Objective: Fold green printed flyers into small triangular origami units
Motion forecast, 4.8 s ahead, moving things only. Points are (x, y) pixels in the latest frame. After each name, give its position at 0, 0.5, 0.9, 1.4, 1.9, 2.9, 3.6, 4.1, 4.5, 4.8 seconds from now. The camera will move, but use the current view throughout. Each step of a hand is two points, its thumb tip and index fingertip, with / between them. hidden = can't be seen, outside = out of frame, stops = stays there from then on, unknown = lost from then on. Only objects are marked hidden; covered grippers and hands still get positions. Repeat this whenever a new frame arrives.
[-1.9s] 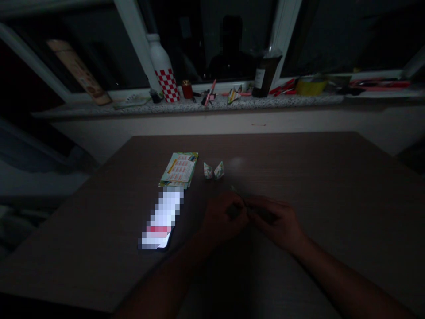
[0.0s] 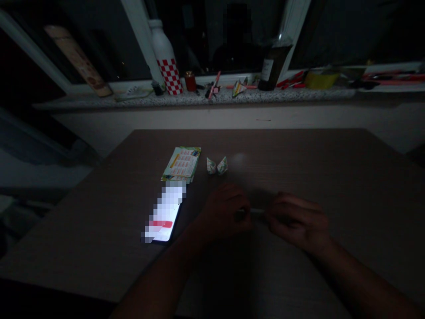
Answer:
partly folded green printed flyer: (258, 212) (264, 204) (258, 207) (259, 207) (258, 207) (259, 206) (259, 201) (258, 203) (258, 201) (257, 199)
left hand: (248, 214)/(248, 215) (240, 204)/(239, 204) (253, 211)/(256, 210) (255, 211)/(257, 206) (255, 213)/(258, 213) (251, 207)/(250, 208) (251, 203)/(251, 199) (252, 203)/(253, 202) (255, 204)/(253, 191) (255, 206)/(252, 192)
right hand: (268, 216)/(267, 219) (283, 204)/(285, 208) (265, 210)/(266, 211) (266, 212)/(265, 212) (263, 216)/(262, 215) (277, 205)/(280, 210) (267, 203)/(266, 205) (265, 200)/(263, 201) stops

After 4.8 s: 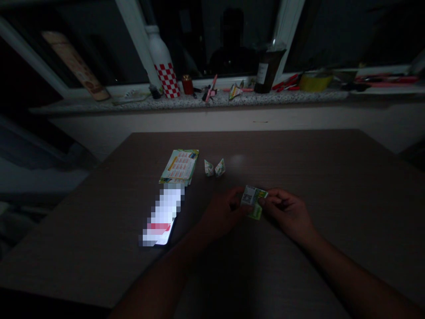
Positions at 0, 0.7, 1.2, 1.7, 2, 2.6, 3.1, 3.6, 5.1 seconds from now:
partly folded green printed flyer: (254, 201) (253, 204) (250, 204) (244, 193) (244, 193) (245, 196) (248, 196) (246, 195) (246, 199)
left hand: (252, 208)/(250, 194) (249, 207)/(247, 208) (249, 211)/(247, 214) (247, 210)/(245, 216) (242, 204)/(241, 201) (242, 209)/(243, 196) (243, 206)/(248, 187) (243, 205)/(244, 193) (234, 213)/(241, 212)
right hand: (260, 200)/(261, 202) (260, 209)/(255, 204) (255, 213)/(252, 204) (259, 209)/(254, 200) (261, 200)/(257, 193) (256, 206)/(249, 194) (254, 209)/(246, 195) (254, 208)/(246, 194) (252, 210)/(247, 202)

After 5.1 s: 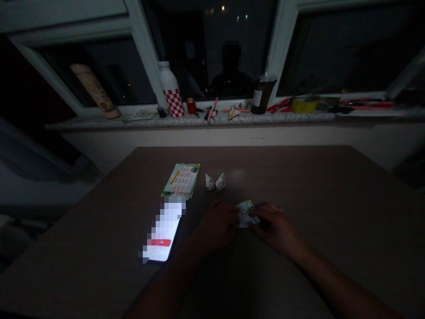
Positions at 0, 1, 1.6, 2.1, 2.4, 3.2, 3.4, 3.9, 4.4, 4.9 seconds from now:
left hand: (235, 228)/(242, 227) (239, 227)/(238, 226) (237, 220)/(234, 223) (235, 218)/(233, 221) (236, 217)/(234, 220) (236, 217)/(234, 220) (237, 217)/(233, 221) (236, 217)/(233, 221) (237, 217)/(233, 220) (238, 222)/(236, 218)
right hand: (252, 225)/(248, 217) (250, 230)/(247, 225) (247, 226)/(251, 229) (247, 229)/(249, 227) (247, 229)/(249, 228) (249, 230)/(251, 230) (249, 230)/(248, 227) (250, 230)/(240, 220) (249, 232)/(234, 218) (249, 231)/(235, 220)

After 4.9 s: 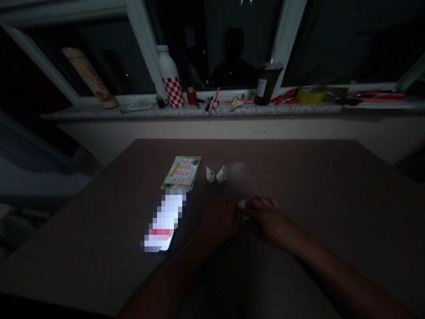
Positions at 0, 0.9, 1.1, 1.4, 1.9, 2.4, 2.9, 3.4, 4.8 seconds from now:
left hand: (239, 213)/(236, 210) (247, 226)/(237, 214) (240, 220)/(236, 215) (240, 218)/(237, 214) (241, 217)/(237, 214) (241, 220)/(235, 213) (228, 215)/(229, 211) (229, 217)/(235, 212) (244, 218)/(244, 218)
right hand: (249, 223)/(235, 211) (252, 219)/(236, 213) (250, 222)/(235, 211) (246, 220)/(235, 211) (249, 222)/(236, 211) (251, 222)/(236, 210) (248, 222)/(237, 211) (250, 225)/(236, 211) (254, 220)/(252, 220)

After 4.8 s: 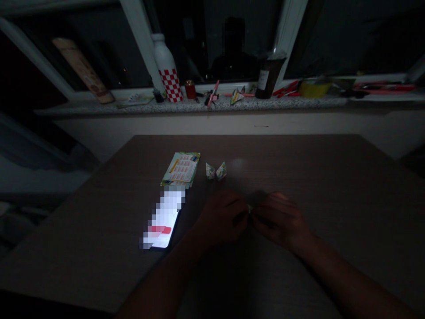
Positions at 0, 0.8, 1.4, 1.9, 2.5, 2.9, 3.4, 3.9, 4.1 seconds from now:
left hand: (245, 215)/(245, 216) (249, 219)/(248, 220) (235, 207)/(235, 209) (252, 213)/(249, 199) (251, 207)/(248, 202) (255, 212)/(252, 207) (253, 209)/(253, 208) (248, 209)/(246, 195) (251, 212)/(250, 204)
right hand: (255, 218)/(253, 218) (256, 222)/(259, 227) (274, 213)/(277, 223) (272, 210)/(274, 214) (267, 218)/(259, 210) (266, 222)/(261, 218) (269, 214)/(267, 215) (266, 212)/(264, 211) (264, 216)/(261, 214)

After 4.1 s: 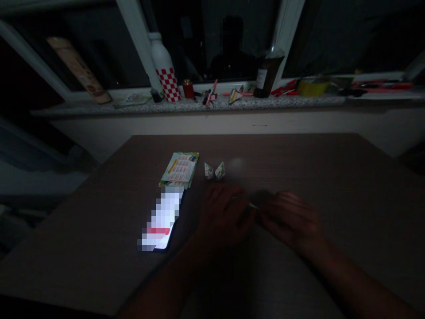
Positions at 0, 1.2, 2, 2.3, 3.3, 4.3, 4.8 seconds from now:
partly folded green printed flyer: (253, 206) (251, 206) (256, 204) (264, 205) (256, 196) (259, 194) (257, 213)
left hand: (250, 211)/(249, 203) (235, 199)/(235, 195) (245, 205)/(249, 205) (251, 209)/(253, 207) (246, 200)/(246, 206) (250, 210)/(251, 209) (251, 209)/(246, 197)
right hand: (263, 215)/(260, 214) (266, 214)/(264, 216) (270, 200)/(270, 200) (260, 207)/(263, 196) (263, 215)/(255, 207) (267, 206)/(267, 209) (256, 219)/(256, 218)

